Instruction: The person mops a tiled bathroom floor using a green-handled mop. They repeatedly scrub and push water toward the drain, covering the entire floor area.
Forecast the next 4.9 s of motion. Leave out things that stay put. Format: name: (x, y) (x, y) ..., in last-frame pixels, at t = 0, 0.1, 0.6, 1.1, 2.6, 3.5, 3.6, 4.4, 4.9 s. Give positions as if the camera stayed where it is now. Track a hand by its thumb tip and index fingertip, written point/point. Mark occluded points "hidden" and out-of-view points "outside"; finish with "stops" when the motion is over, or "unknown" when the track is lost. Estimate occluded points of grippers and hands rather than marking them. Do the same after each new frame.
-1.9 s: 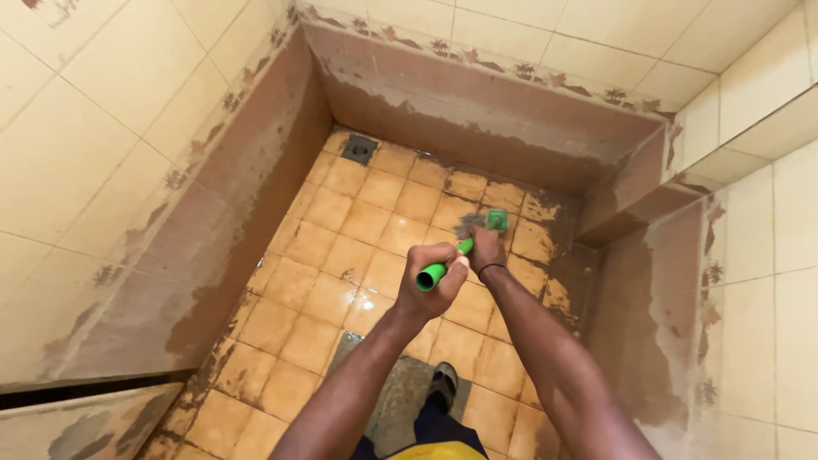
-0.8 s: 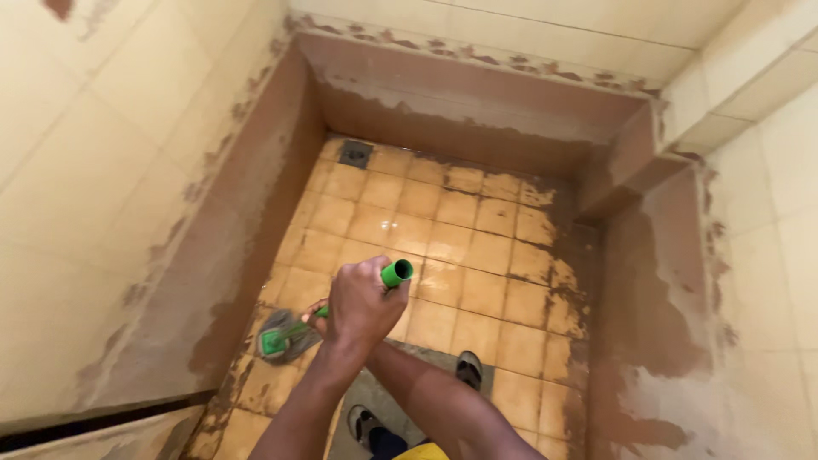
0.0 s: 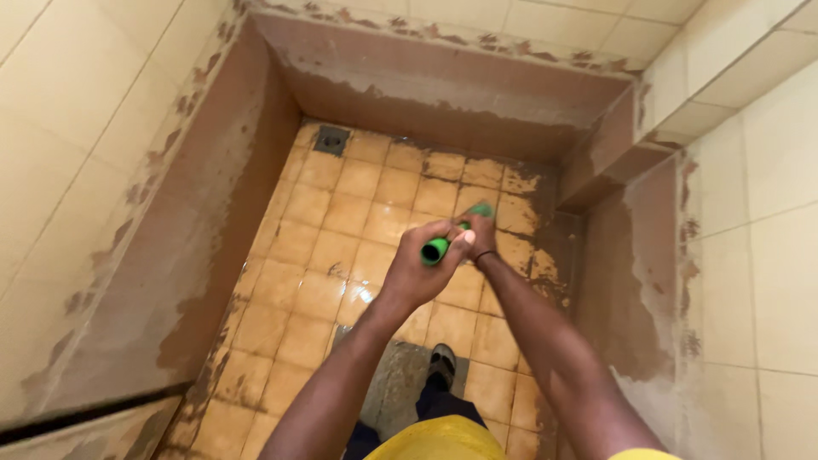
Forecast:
green-handled string mop: (461, 229) (464, 230) (397, 289) (232, 397) (407, 273) (206, 376) (207, 366) (418, 233) (392, 206)
left hand: (468, 236)/(460, 242) (449, 251)/(443, 262) (346, 313)/(351, 332) (145, 414)/(150, 440) (326, 316)/(343, 347) (235, 408)/(201, 446) (242, 397)/(210, 434) (456, 261)/(435, 284) (355, 229)/(343, 260)
right hand: (451, 229)/(452, 224) (456, 234)/(458, 227) (392, 290)/(392, 284) (233, 385)/(237, 382) (405, 276)/(406, 272) (226, 361)/(222, 354) (231, 351)/(226, 351) (422, 227)/(421, 237) (408, 212)/(403, 210)

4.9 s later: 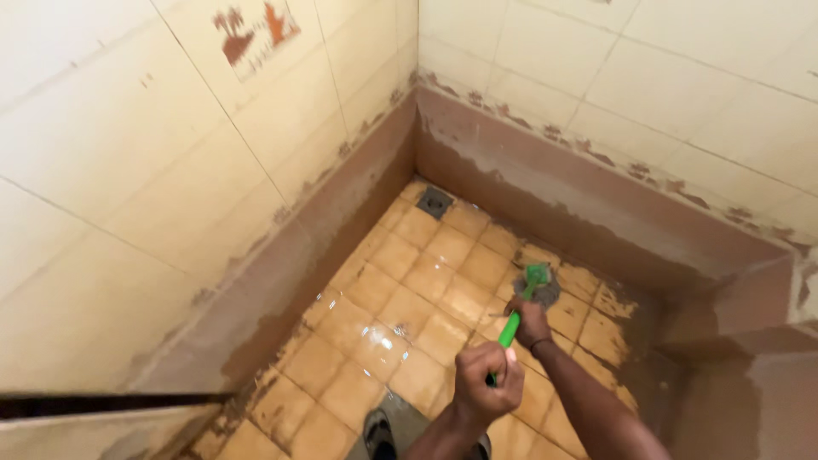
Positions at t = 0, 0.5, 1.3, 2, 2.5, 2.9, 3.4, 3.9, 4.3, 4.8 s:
green-handled string mop: (516, 316) (381, 291) (542, 353) (572, 344) (461, 334) (489, 332) (520, 342) (544, 353) (559, 341) (571, 328)
left hand: (512, 348)/(491, 375) (411, 329)/(393, 361) outside (600, 415)/(561, 425) (483, 332)/(459, 339) (546, 324)/(512, 341) (652, 374)/(602, 360) (725, 413)/(656, 396) (762, 370)/(699, 347) (753, 323)/(703, 301)
right hand: (509, 315)/(505, 311) (378, 288)/(371, 290) (521, 341)/(517, 344) (555, 333)/(550, 331) (439, 331)/(436, 324) (455, 339)/(462, 330) (537, 344)/(520, 335) (538, 358)/(546, 333) (569, 341)/(569, 319) (567, 329)/(585, 300)

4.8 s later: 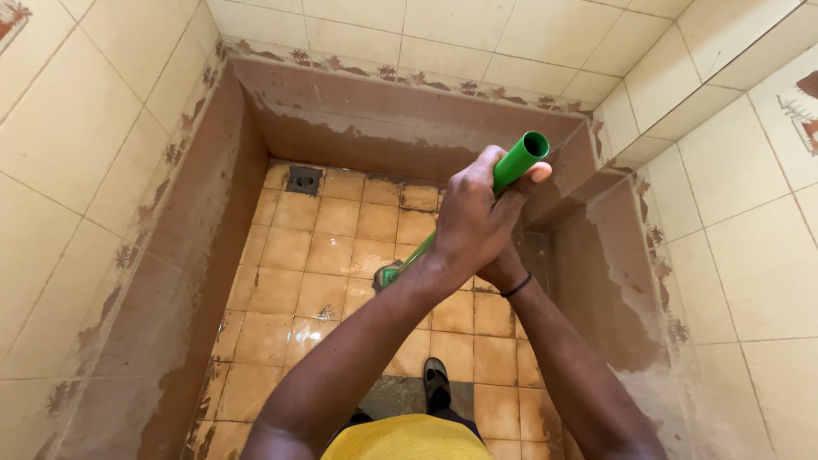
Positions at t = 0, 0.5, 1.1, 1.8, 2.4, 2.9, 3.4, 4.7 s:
green-handled string mop: (437, 236) (457, 233) (494, 239) (468, 242) (455, 230) (438, 232) (433, 225) (399, 217)
left hand: (543, 173)/(513, 171) (564, 182)/(535, 178) (601, 224)/(571, 224) (579, 204)/(542, 220) (527, 179)/(500, 198) (501, 202)/(489, 202) (496, 198)/(491, 198) (442, 140)/(412, 169)
right hand: (441, 239)/(446, 208) (467, 227)/(472, 205) (503, 240)/(519, 215) (476, 223)/(472, 233) (452, 234)/(445, 234) (431, 246)/(422, 240) (426, 256)/(427, 246) (364, 193)/(373, 171)

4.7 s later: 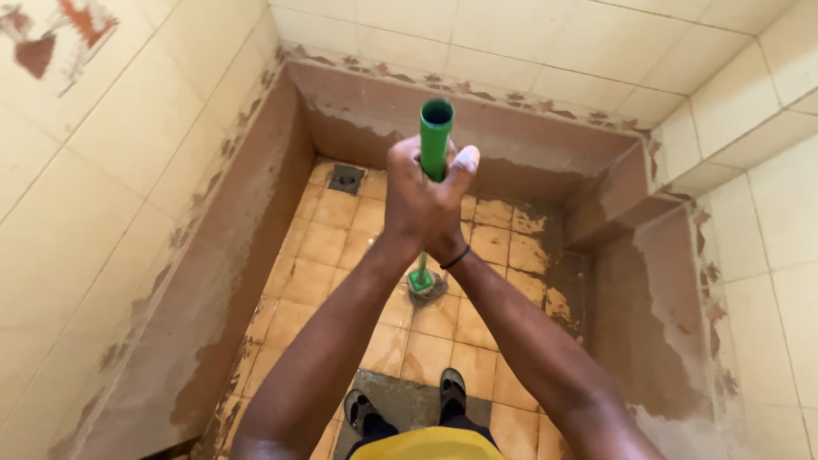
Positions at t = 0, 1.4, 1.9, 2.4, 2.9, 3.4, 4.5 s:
green-handled string mop: (428, 224) (389, 255) (391, 264) (390, 265) (398, 258) (397, 268) (384, 268)
left hand: (473, 154)/(442, 179) (463, 194)/(429, 222) (471, 204)/(441, 220) (473, 211)/(445, 223) (482, 222)/(445, 240) (484, 224)/(443, 248) (432, 214)/(409, 243)
right hand: (398, 199)/(409, 178) (388, 234)/(380, 224) (417, 222)/(403, 225) (420, 227)/(405, 224) (401, 251)/(391, 245) (431, 241)/(386, 254) (395, 245)/(384, 253)

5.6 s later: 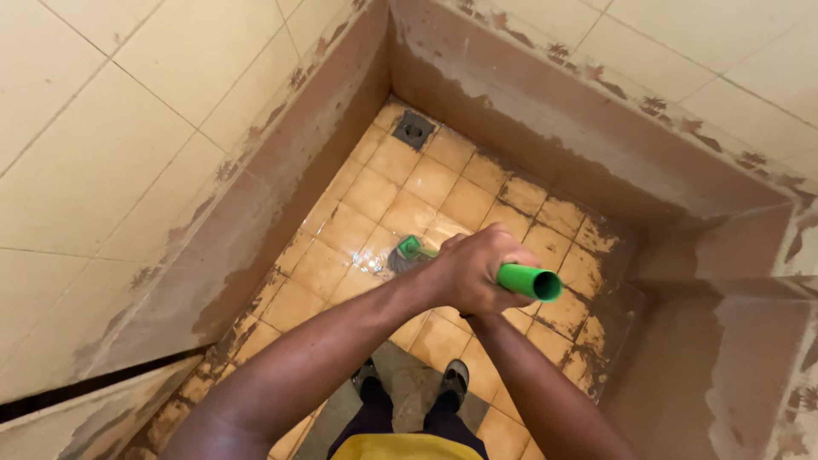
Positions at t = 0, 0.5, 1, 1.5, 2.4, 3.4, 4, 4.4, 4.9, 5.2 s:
green-handled string mop: (454, 262) (455, 240) (453, 240) (429, 255) (384, 269) (401, 302) (370, 318) (387, 315) (387, 313) (392, 305)
left hand: (532, 303)/(513, 290) (536, 287)/(535, 277) (541, 245)/(518, 244) (500, 247)/(470, 244) (523, 302)/(481, 289) (483, 323)/(448, 313) (463, 305)/(426, 311) (493, 307)/(451, 304) (492, 311)/(448, 305) (499, 280)/(456, 284)
right hand: (466, 259)/(453, 247) (480, 254)/(475, 244) (451, 227)/(450, 220) (449, 220)/(442, 215) (426, 214)/(413, 208) (407, 262)/(406, 240) (384, 269)/(379, 250) (411, 250)/(407, 228) (381, 273)/(374, 255) (396, 256)/(393, 244)

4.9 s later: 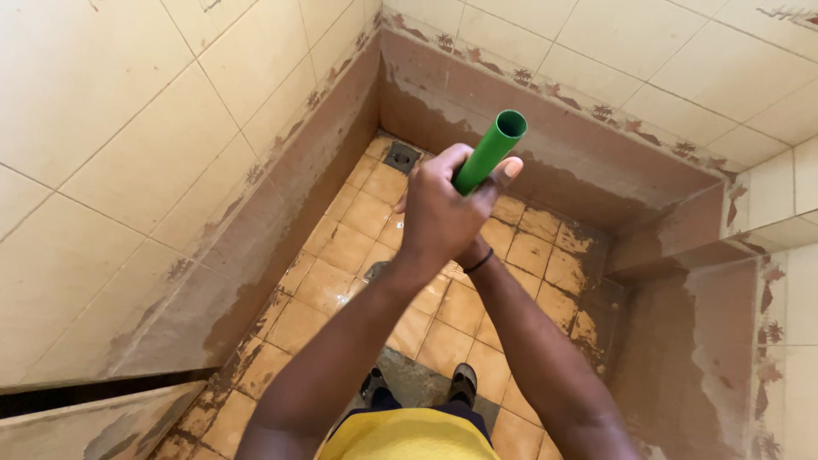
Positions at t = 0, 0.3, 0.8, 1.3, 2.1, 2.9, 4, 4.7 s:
green-handled string mop: (431, 222) (431, 224) (460, 215) (439, 215) (412, 211) (407, 207) (420, 238) (466, 214)
left hand: (515, 169)/(482, 189) (515, 161)/(482, 185) (536, 173)/(502, 196) (499, 179)/(457, 198) (451, 169)/(438, 178) (431, 163)/(413, 175) (440, 226)/(422, 242) (485, 189)/(456, 208)
right hand: (417, 208)/(409, 199) (426, 199)/(421, 194) (432, 202)/(422, 202) (415, 216)/(409, 207) (402, 230)/(397, 223) (389, 223)/(388, 213) (416, 169)/(414, 184) (535, 200)/(546, 140)

